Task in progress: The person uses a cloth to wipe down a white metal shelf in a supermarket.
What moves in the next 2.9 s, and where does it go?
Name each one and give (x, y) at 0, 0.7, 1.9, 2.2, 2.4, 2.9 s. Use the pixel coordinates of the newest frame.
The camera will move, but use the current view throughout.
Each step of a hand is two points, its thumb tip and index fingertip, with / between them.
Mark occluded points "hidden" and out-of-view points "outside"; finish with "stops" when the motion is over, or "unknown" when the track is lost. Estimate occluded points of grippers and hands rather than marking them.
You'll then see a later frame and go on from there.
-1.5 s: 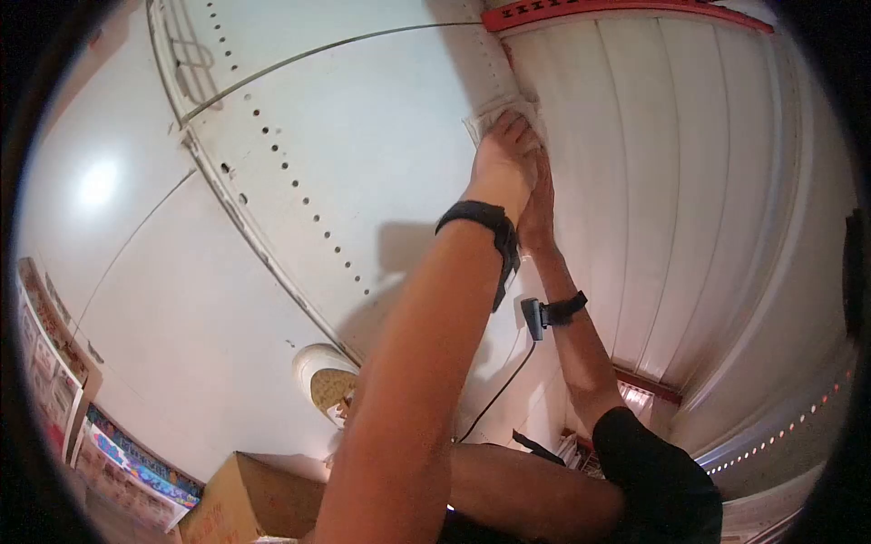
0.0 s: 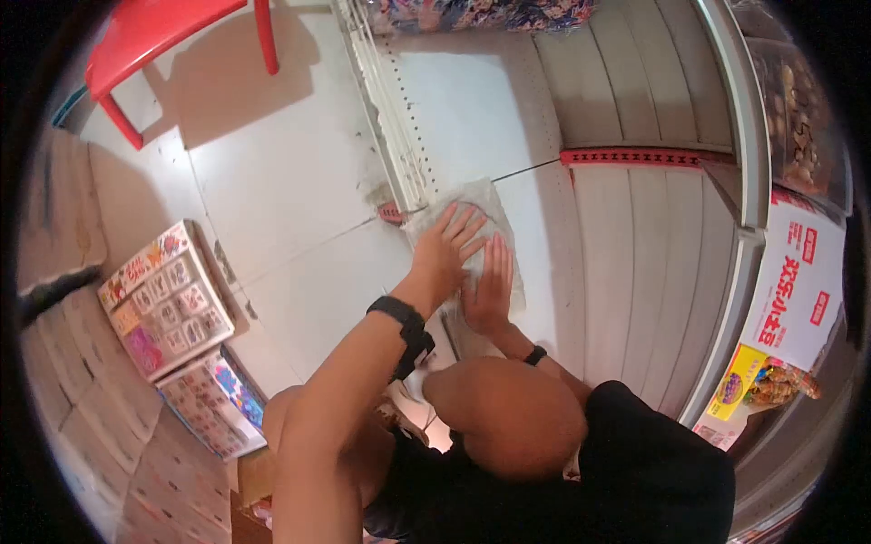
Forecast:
white cleaning cloth: (470, 242) (537, 152) (500, 90) (529, 77) (507, 62) (464, 78)
left hand: (467, 263)/(482, 226) (527, 155)/(540, 134) (513, 128)/(523, 103) (546, 104)/(547, 85) (518, 74)/(518, 68) (454, 98)/(467, 65)
right hand: (462, 275)/(492, 237) (530, 179)/(552, 160) (490, 130)/(525, 99) (518, 98)/(537, 83) (508, 72)/(521, 57) (455, 102)/(477, 64)

